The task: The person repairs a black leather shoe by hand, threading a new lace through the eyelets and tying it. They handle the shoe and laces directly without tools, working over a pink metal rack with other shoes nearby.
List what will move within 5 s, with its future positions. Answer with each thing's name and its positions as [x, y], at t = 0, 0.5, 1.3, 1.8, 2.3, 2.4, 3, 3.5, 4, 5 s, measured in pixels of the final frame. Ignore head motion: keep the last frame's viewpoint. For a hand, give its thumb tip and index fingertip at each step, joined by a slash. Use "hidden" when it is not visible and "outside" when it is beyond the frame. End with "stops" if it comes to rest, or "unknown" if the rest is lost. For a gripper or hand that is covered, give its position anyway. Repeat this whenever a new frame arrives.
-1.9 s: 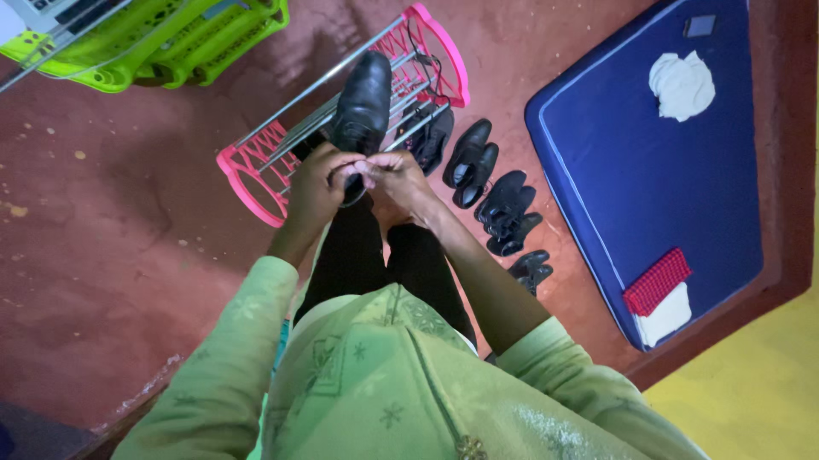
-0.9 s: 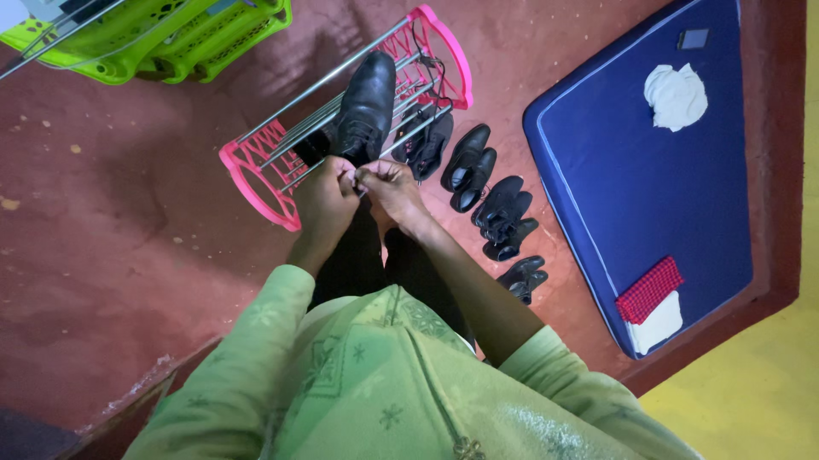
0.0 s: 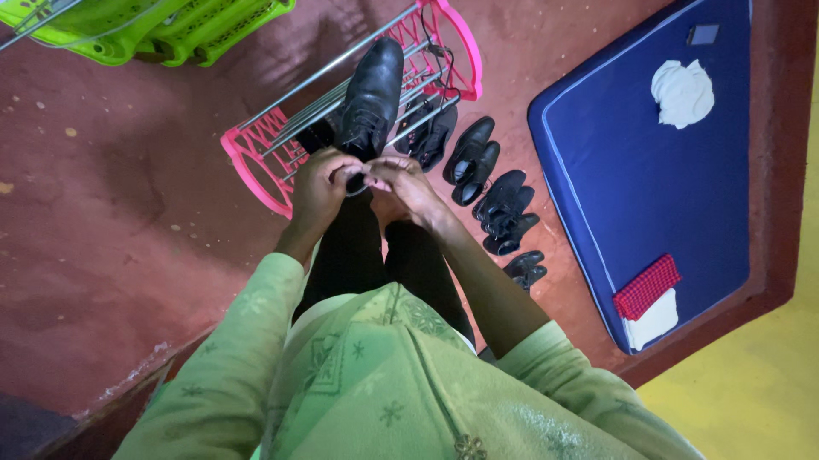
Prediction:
black leather dress shoe: [369, 107] [377, 105] [384, 100] [384, 104] [385, 104] [383, 106] [381, 106] [376, 112] [377, 113] [371, 108]
black shoelace: [363, 151] [369, 132] [363, 125] [365, 128] [365, 130] [361, 132] [361, 134] [358, 135] [355, 131] [384, 164]
left hand: [353, 167]/[357, 162] [350, 140]/[353, 127] [357, 126]/[357, 120] [357, 129]/[363, 130] [355, 129]/[359, 127] [353, 125]/[356, 126] [350, 141]/[350, 125] [320, 109]/[326, 109] [302, 115]/[304, 110] [383, 182]/[391, 150]
right hand: [371, 169]/[363, 169] [377, 145]/[372, 147] [365, 124]/[362, 130] [364, 133]/[362, 137] [365, 135]/[361, 139] [360, 132]/[356, 134] [362, 145]/[359, 141] [374, 158]/[389, 137] [377, 168]/[393, 148] [402, 191]/[389, 180]

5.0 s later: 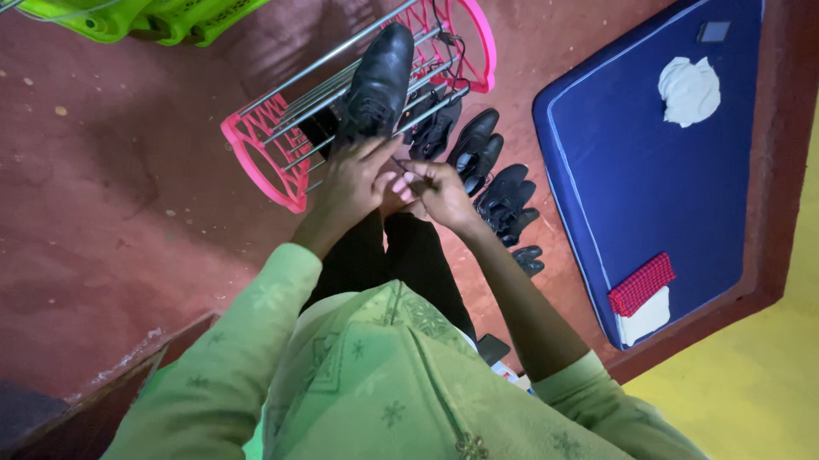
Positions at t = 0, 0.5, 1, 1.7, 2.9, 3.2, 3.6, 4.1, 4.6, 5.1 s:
black leather dress shoe: [376, 95] [393, 91] [395, 91] [404, 81] [398, 79] [399, 79] [397, 77] [399, 84] [401, 80] [402, 76]
black shoelace: [390, 153] [401, 156] [398, 153] [402, 131] stops
left hand: [389, 172]/[398, 139] [385, 156]/[384, 155] [394, 169]/[398, 163] [400, 145]/[395, 143] [396, 140]/[397, 132] [394, 141]/[397, 134] [393, 141]/[393, 129] [399, 142]/[396, 135] [400, 140]/[399, 134] [395, 141]/[403, 127]
right hand: [409, 180]/[394, 169] [420, 166]/[422, 169] [406, 167]/[402, 169] [403, 137]/[409, 127] [404, 142]/[404, 129] [405, 140]/[405, 126] [404, 138]/[407, 125] [405, 142]/[407, 131] [406, 141]/[406, 129] [416, 134]/[412, 129]

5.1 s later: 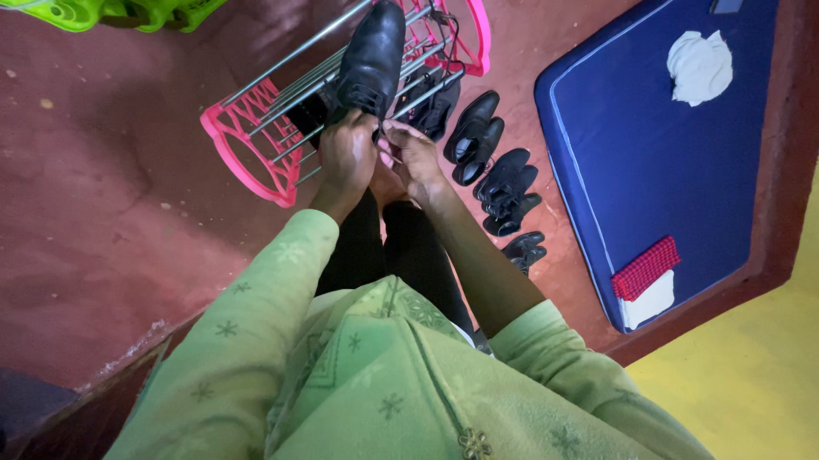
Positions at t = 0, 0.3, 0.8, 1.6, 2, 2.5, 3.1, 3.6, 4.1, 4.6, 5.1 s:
black leather dress shoe: [369, 70] [370, 71] [370, 75] [369, 74] [371, 71] [376, 72] [379, 71] [376, 72] [381, 78] [446, 75] [553, 21]
black shoelace: [380, 124] [381, 123] [381, 126] [378, 122] [385, 120] [388, 118] [385, 118] [385, 111] [389, 117] [445, 132] [558, 116]
left hand: [367, 138]/[374, 123] [370, 138]/[375, 123] [368, 139]/[371, 127] [370, 137]/[372, 125] [362, 137]/[373, 120] [374, 140]/[374, 128] [371, 124]/[360, 110] [363, 117]/[367, 116] [335, 104]/[365, 111] [363, 72]/[418, 63] [417, 11]/[515, 22]
right hand: [390, 129]/[386, 124] [389, 125]/[383, 123] [392, 129]/[382, 125] [381, 125]/[385, 126] [423, 123]/[410, 128] [417, 118]/[408, 119] [415, 122]/[406, 122] [435, 110]/[419, 106] [419, 117]/[411, 123] [463, 145]/[456, 150] [578, 163]/[573, 158]

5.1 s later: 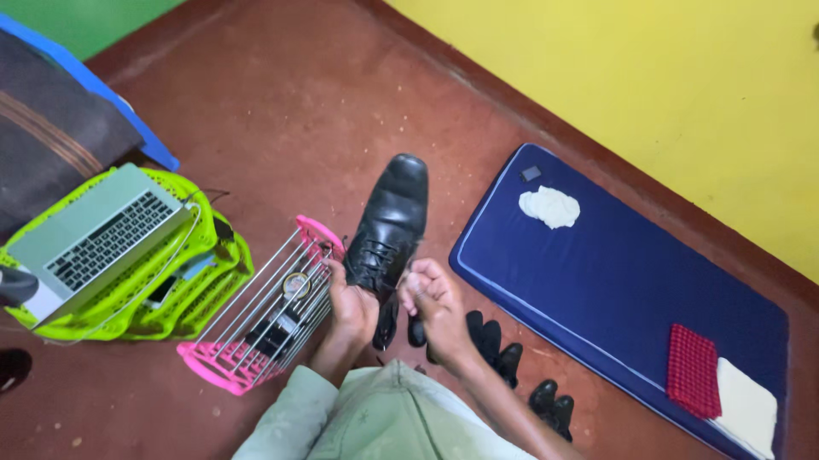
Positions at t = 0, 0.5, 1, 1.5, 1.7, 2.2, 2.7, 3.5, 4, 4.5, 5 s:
black leather dress shoe: [386, 236] [404, 230] [396, 239] [400, 242] [399, 244] [417, 237] [419, 219] [413, 264] [428, 280] [447, 314] [471, 378]
black shoelace: [390, 264] [406, 242] [407, 258] [443, 265] [448, 239] [445, 257] [429, 271] [429, 288] [449, 294] hidden hidden
left hand: [326, 258]/[373, 243] [378, 254]/[426, 251] [393, 260]/[426, 273] [374, 254]/[409, 271] [376, 257]/[416, 258] [373, 242]/[431, 256] [401, 235]/[432, 234] [411, 259]/[432, 265] [426, 269]/[448, 278] [487, 321]/[492, 327] [501, 357]/[504, 366]
right hand: [411, 278]/[408, 277] [411, 263]/[413, 246] [419, 272]/[421, 262] [437, 255]/[425, 241] [476, 238]/[455, 230] [449, 273]/[427, 287] [461, 313]/[468, 299] [395, 365]/[404, 352] [398, 360]/[405, 366] [438, 374]/[441, 385] [504, 420]/[506, 418]

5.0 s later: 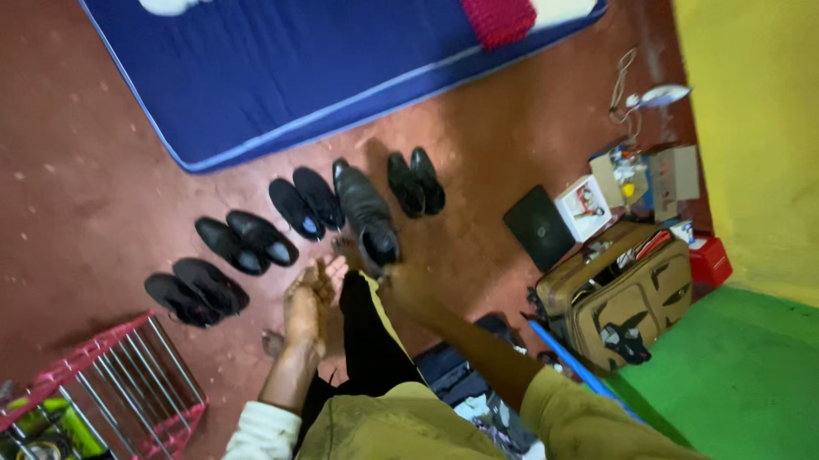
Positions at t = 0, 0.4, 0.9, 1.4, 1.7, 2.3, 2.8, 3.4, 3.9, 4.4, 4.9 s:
black leather dress shoe: [366, 217] [403, 192] [399, 183] [398, 172] [382, 186] stops
black leather ankle boot: [427, 180] [427, 180] [427, 180] [427, 180] [427, 180] [447, 162] [440, 178] [372, 216] [222, 291] outside outside
left hand: [309, 263]/[328, 256] [354, 225]/[365, 225] [377, 214]/[384, 214] [393, 214]/[403, 221] [399, 212]/[404, 218] [406, 210]/[408, 213] [401, 220]/[404, 221] [374, 250]/[373, 250] [159, 348]/[200, 308] outside outside
right hand: [385, 280]/[386, 275] [415, 220]/[416, 219] [413, 199]/[415, 201] [409, 193]/[411, 197] [415, 202]/[418, 206] [441, 187]/[445, 173] [445, 195]/[449, 190] [402, 255]/[400, 258] [276, 344]/[272, 347] outside outside

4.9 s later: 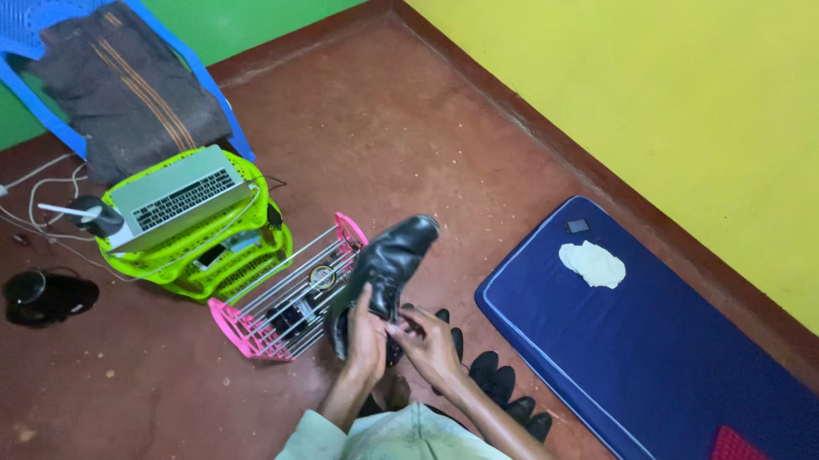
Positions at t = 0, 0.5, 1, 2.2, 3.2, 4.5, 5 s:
black leather ankle boot: [380, 279] [344, 238] [354, 205] [332, 226] [309, 292] [312, 276] [312, 276]
loose black shoelace: hidden hidden hidden hidden [316, 237] [324, 237] [368, 245]
left hand: [363, 287]/[386, 288] [358, 262]/[360, 258] [327, 232]/[342, 227] [351, 280]/[358, 272] [248, 285]/[256, 282] [288, 303]/[292, 309] [304, 293]/[308, 295]
right hand: [392, 332]/[397, 313] [371, 285]/[375, 255] [389, 235]/[382, 237] [363, 251]/[362, 245] [343, 324]/[334, 328] [383, 229]/[375, 233] [466, 213]/[460, 210]

